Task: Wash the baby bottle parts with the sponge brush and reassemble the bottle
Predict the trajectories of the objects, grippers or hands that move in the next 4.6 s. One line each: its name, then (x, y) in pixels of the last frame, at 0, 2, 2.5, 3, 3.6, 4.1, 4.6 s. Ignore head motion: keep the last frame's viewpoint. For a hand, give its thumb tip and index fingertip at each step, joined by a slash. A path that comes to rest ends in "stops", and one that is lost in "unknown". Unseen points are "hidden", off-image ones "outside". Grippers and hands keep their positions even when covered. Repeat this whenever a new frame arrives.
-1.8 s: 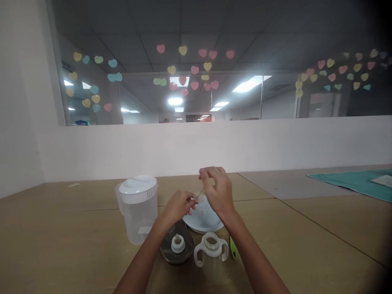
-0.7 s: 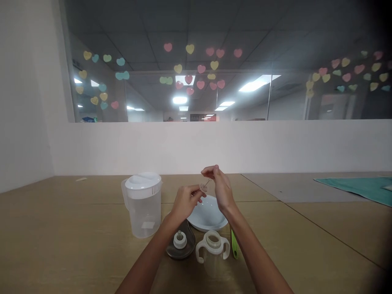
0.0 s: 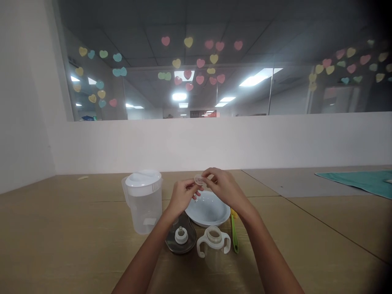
clear bottle nipple with straw: (200, 180) (209, 178) (209, 192) (205, 214) (215, 190) (221, 214) (214, 232)
white bottle collar ring: (181, 235) (181, 235) (181, 235) (181, 235) (181, 235) (181, 235) (194, 223)
thin wire straw brush: (205, 179) hidden (225, 199) (216, 206) hidden hidden (213, 207)
left hand: (202, 182)/(204, 185) (206, 182)/(209, 182) (206, 195)/(208, 199) (204, 212)/(203, 216) (214, 196)/(216, 205) (218, 218)/(218, 224) unknown

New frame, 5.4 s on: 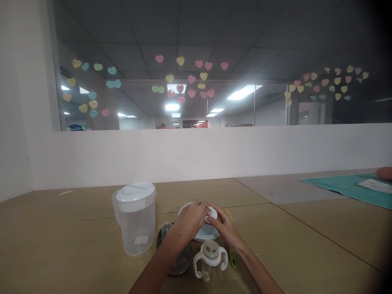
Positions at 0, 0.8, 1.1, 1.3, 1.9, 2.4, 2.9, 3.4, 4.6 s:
white bottle collar ring: (211, 215) (226, 221) (221, 216) (222, 215) (210, 244) (209, 246) (210, 248) (210, 248) (207, 241)
baby bottle with white handles: (211, 260) (211, 260) (211, 260) (211, 260) (208, 265) (207, 264) (208, 267) (208, 267) (206, 261)
left hand: (207, 210)/(207, 211) (216, 213)/(216, 217) (214, 214)/(215, 215) (214, 232)/(211, 208) (210, 272)/(215, 225) (211, 271)/(214, 236) (210, 271)/(218, 249) (210, 271)/(219, 249) (204, 263)/(211, 229)
right hand: (210, 216)/(206, 204) (227, 229)/(217, 213) (218, 223)/(215, 208) (219, 215)/(220, 208) (212, 242)/(208, 234) (221, 245)/(217, 237) (218, 258)/(214, 258) (222, 254)/(219, 254) (210, 239)/(208, 233)

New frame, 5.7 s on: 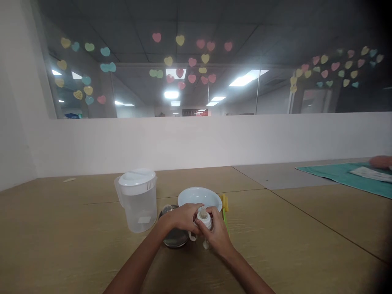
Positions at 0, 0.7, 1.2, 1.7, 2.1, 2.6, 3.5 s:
clear dome bottle cap: (167, 212) (167, 212) (168, 210) (169, 210) (202, 202) (204, 213) (205, 213)
left hand: (201, 234)/(207, 218) (202, 236)/(205, 223) (181, 213)/(186, 193) (172, 200)/(175, 184) (203, 207)/(209, 189) (208, 215)/(216, 201) (208, 216)/(216, 205)
right hand: (200, 219)/(203, 214) (200, 219)/(202, 213) (200, 218)/(203, 211) (200, 219)/(203, 211) (200, 219)/(209, 203) (200, 219)/(206, 205) (202, 220)/(207, 206)

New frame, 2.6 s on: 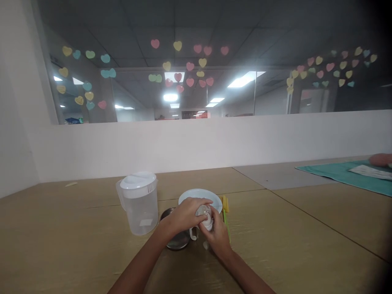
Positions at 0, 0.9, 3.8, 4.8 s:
clear dome bottle cap: (203, 213) (204, 213) (201, 216) (191, 194)

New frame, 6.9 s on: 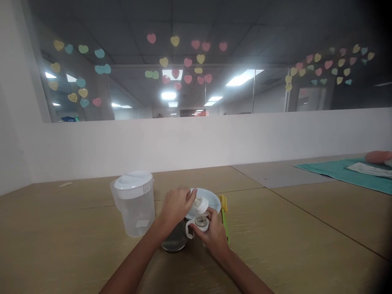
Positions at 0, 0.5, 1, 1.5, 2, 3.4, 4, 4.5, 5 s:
clear pitcher with white lid: (135, 204) (135, 204) (135, 204) (135, 204) (135, 204) (135, 204) (135, 204) (145, 197) (155, 188)
clear bottle nipple with straw: (201, 220) (203, 216) (215, 184) (209, 202) (204, 205) hidden (193, 206) stops
white bottle collar ring: (200, 204) (191, 195) (186, 194) (188, 196) (190, 197) (209, 202) (205, 211) stops
left hand: (195, 190)/(189, 202) (187, 187)/(189, 187) (181, 186)/(185, 185) (184, 188)/(186, 187) (185, 190)/(190, 189) (194, 203)/(191, 191) (115, 173)/(114, 180) unknown
right hand: (194, 223)/(204, 208) (201, 216)/(202, 212) (215, 185)/(217, 184) (209, 202)/(206, 200) (209, 203)/(203, 202) (208, 201)/(211, 198) (210, 206)/(212, 202) (220, 197)/(219, 198) (220, 197)/(219, 199)

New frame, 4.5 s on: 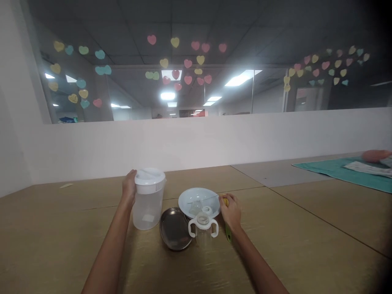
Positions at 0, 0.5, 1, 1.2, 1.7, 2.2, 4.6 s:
clear pitcher with white lid: (149, 196) (159, 188) (163, 186) (163, 185) (163, 186) (164, 186) (144, 200)
yellow sponge brush with green handle: (228, 231) (228, 231) (228, 231) (228, 231) (228, 231) (228, 231) (232, 208)
right hand: (222, 197)/(221, 198) (222, 197)/(220, 198) (223, 198)/(221, 199) (224, 199)/(221, 199) (223, 199)/(221, 199) (223, 199)/(220, 200) (229, 209)/(230, 212)

